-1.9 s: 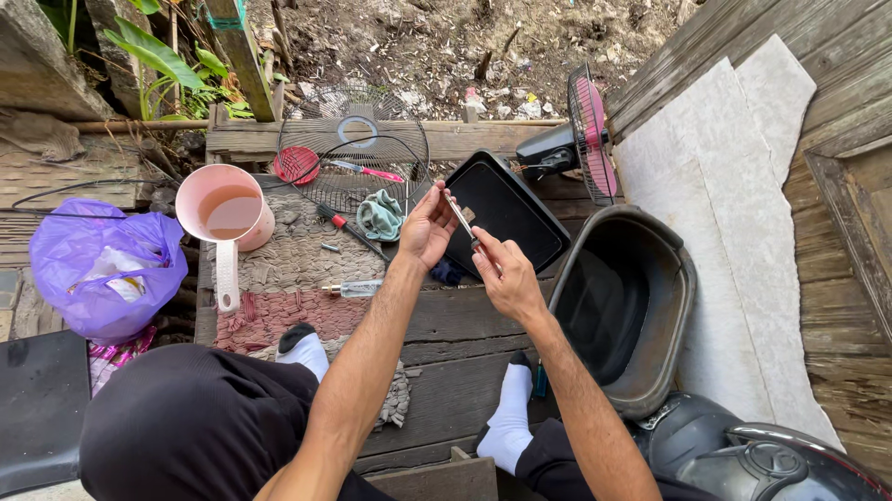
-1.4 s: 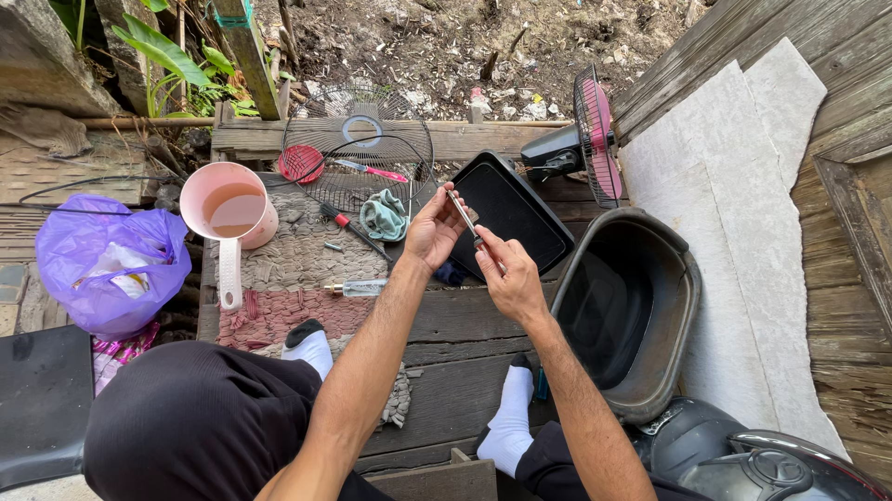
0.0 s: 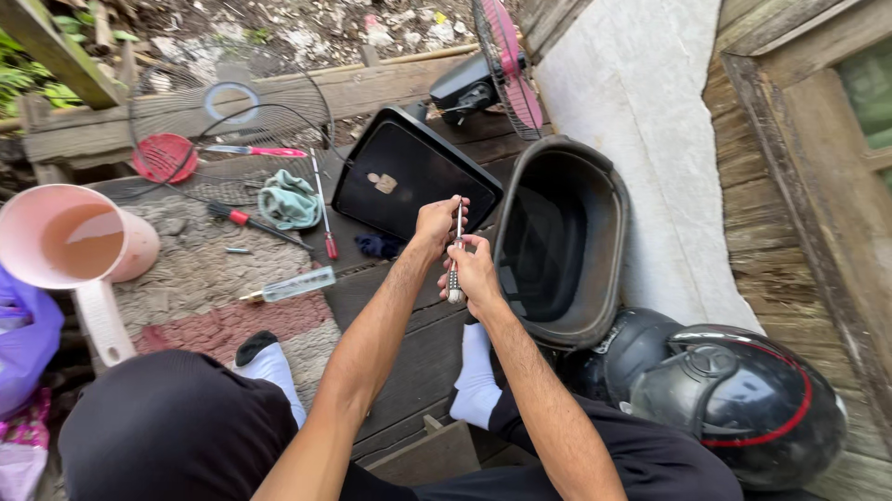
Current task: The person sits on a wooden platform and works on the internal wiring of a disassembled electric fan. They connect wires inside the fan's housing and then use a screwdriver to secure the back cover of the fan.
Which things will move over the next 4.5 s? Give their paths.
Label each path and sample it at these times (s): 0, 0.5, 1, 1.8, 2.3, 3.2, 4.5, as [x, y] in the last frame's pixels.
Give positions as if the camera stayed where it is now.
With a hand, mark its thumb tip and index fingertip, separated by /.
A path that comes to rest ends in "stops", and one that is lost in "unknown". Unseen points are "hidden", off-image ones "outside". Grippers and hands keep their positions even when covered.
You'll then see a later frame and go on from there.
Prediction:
screwdriver with stars-and-stripes handle: [456, 255] [481, 249] [485, 248] [488, 242] [488, 249] [494, 237] [503, 232]
left hand: [458, 197]/[467, 203] [477, 198]/[489, 202] [484, 197]/[492, 205] [480, 197]/[492, 206] [493, 207]/[500, 213] [492, 212]/[495, 213] [495, 213]/[507, 217]
right hand: [452, 246]/[460, 237] [477, 243]/[482, 234] [482, 240]/[488, 233] [482, 244]/[490, 232] [475, 245]/[497, 240] [480, 253]/[504, 245] [518, 232]/[499, 255]

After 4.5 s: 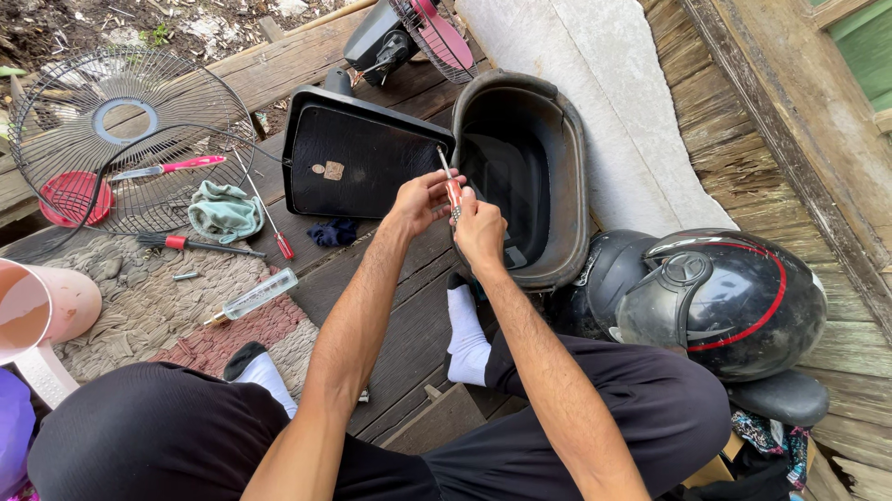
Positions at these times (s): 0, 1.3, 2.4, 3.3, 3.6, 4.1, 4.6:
right hand: [466, 189]/[453, 217] [439, 202]/[460, 214] [466, 191]/[449, 219] [439, 218]/[476, 192] [441, 212]/[464, 199] [437, 212]/[470, 199] [452, 193]/[461, 206]

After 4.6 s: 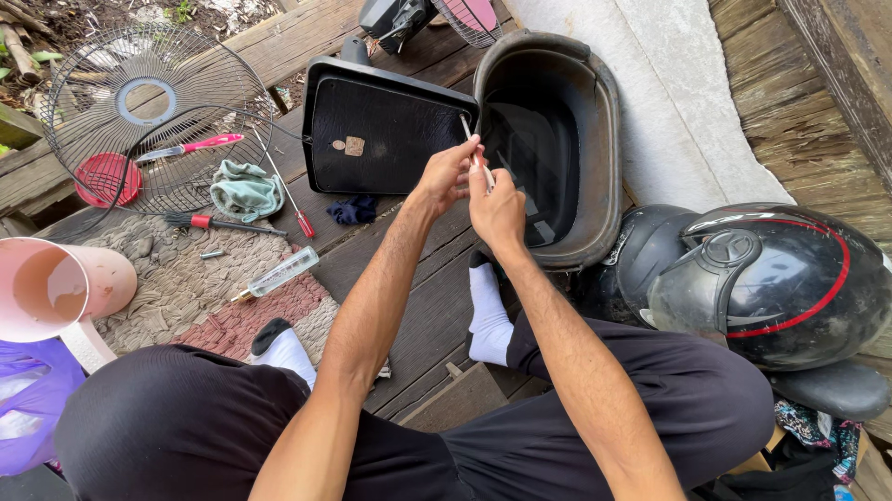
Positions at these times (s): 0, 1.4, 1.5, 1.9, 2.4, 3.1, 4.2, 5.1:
screwdriver with stars-and-stripes handle: [478, 159] [474, 155] [474, 160] [480, 158] [477, 154] [478, 153] [376, 212] [244, 261]
black table fan with pink blades: [390, 110] [390, 110] [390, 110] [390, 110] [386, 107] [383, 106] [371, 133] [371, 133]
left hand: [472, 140]/[482, 154] [471, 142]/[479, 154] [473, 142]/[472, 159] [468, 124]/[455, 124] [450, 113]/[453, 85] [450, 111]/[456, 86] [338, 172]/[343, 169] [147, 275]/[128, 269]
right hand: [473, 164]/[483, 179] [468, 183]/[489, 158] [462, 178]/[484, 178] [467, 178]/[490, 176] [469, 181]/[486, 147] [477, 154]/[471, 155] [360, 228]/[373, 229] [240, 280]/[244, 279]

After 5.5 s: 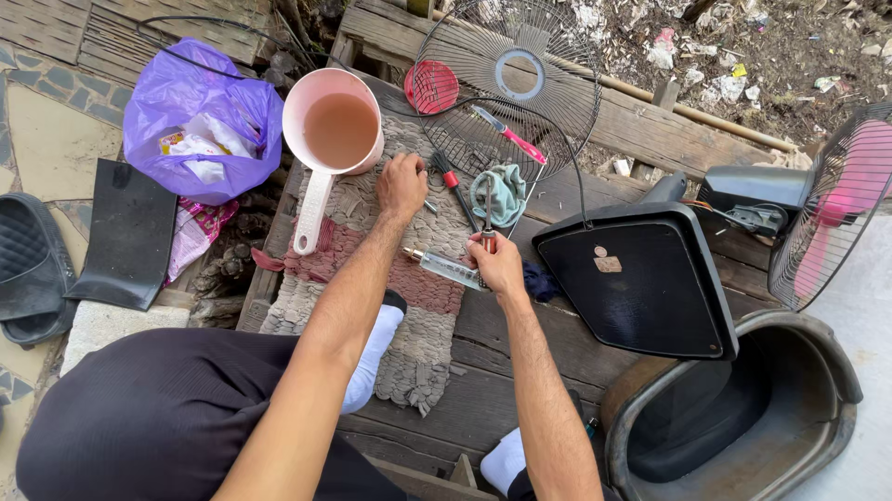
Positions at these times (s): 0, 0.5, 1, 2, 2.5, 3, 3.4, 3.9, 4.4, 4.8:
screwdriver with stars-and-stripes handle: [488, 232] [486, 233] [546, 278] [674, 371] [688, 416] [609, 378] [584, 354] [578, 367] [579, 361] [577, 357]
left hand: [425, 174]/[420, 167] [453, 177]/[448, 175] [514, 163]/[533, 160] [667, 234]/[678, 236] [680, 264]/[693, 268] [628, 276]/[625, 281] [615, 308]/[617, 301] [606, 334]/[607, 322] [609, 337]/[609, 326] [604, 335]/[595, 337]
right hand: [470, 243]/[471, 243] [483, 232]/[482, 221] [547, 300]/[547, 251] [671, 397]/[679, 338] [680, 415]/[734, 349] [626, 343]/[655, 306] [622, 338]/[639, 319] [609, 348]/[622, 333] [605, 343]/[619, 330] [600, 334]/[616, 323]

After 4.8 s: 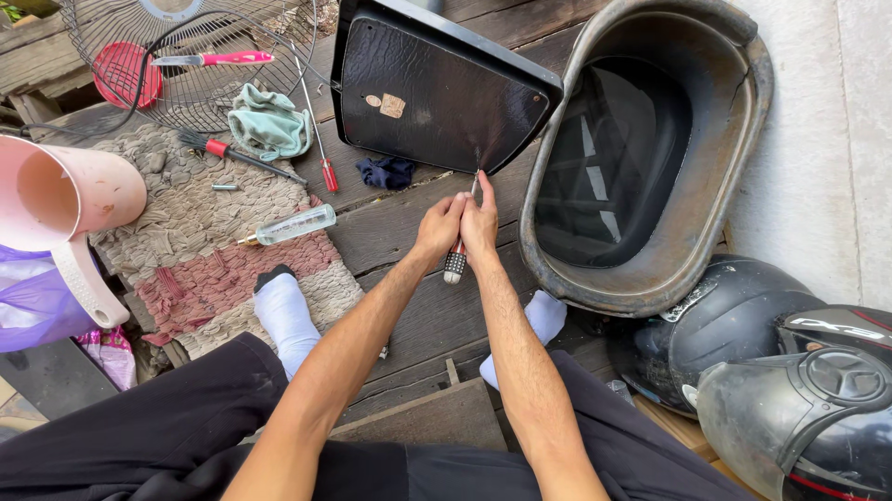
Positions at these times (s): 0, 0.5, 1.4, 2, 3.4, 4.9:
left hand: [461, 193]/[467, 199] [460, 256]/[461, 263] [462, 255]/[465, 256] [469, 260]/[453, 249] [461, 260]/[456, 253] [468, 268]/[460, 257]
right hand: [470, 193]/[481, 170] [469, 196]/[477, 174] [471, 191]/[464, 194] [472, 193]/[471, 197] stops

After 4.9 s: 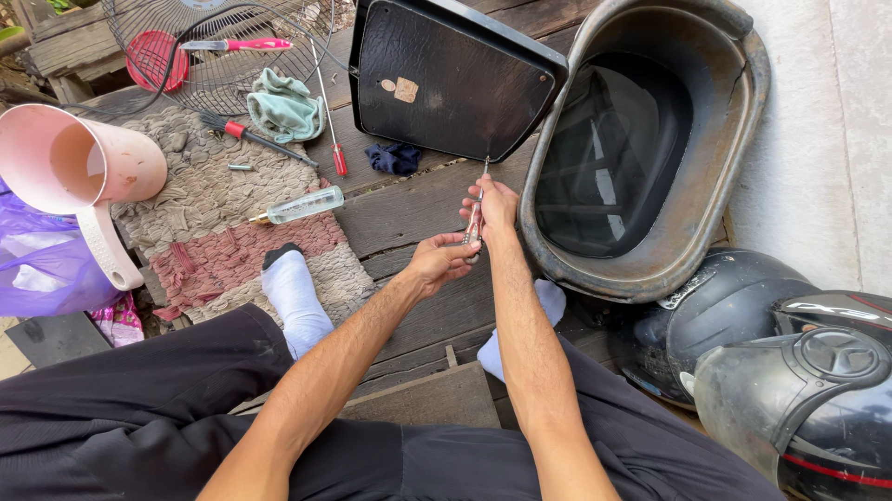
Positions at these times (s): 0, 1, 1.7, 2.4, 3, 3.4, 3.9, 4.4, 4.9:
left hand: [474, 246]/[465, 238] [483, 247]/[456, 233] [477, 248]/[468, 242] [466, 240]/[480, 248] [486, 246]/[482, 247] [482, 245]/[472, 241] [469, 239]/[481, 247] [477, 251]/[456, 240] [470, 232]/[467, 230]

